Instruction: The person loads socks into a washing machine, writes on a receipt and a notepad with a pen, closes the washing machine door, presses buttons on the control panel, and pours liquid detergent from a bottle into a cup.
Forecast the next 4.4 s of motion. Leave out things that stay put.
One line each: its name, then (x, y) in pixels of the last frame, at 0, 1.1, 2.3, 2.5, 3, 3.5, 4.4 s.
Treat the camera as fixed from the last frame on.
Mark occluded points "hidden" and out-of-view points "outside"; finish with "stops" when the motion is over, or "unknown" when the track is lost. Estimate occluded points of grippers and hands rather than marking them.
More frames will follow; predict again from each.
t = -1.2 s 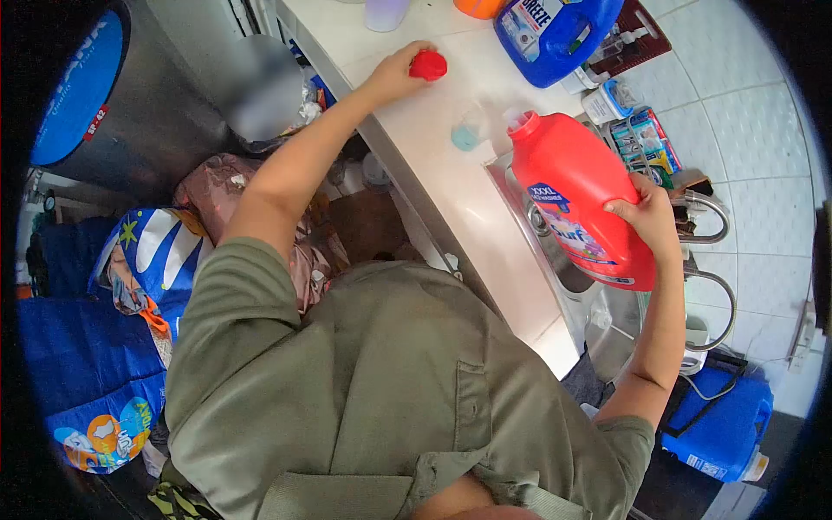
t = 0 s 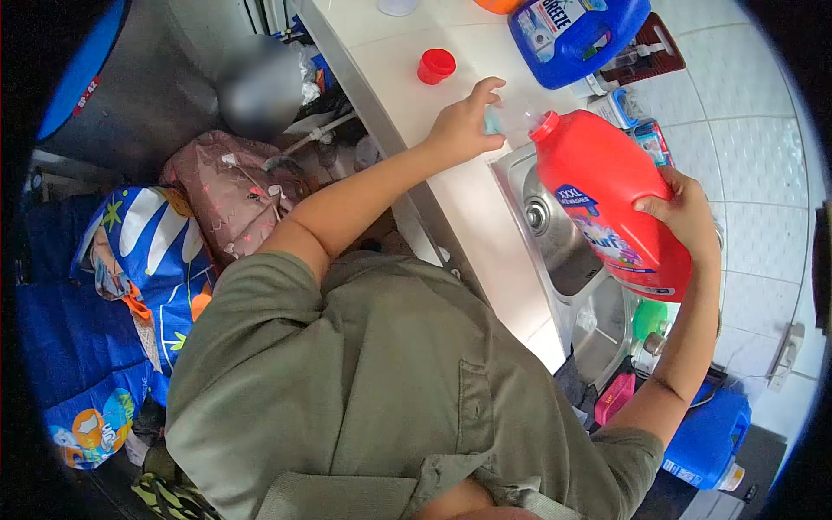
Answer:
red detergent bottle: (611, 201) (619, 200) (624, 202) stops

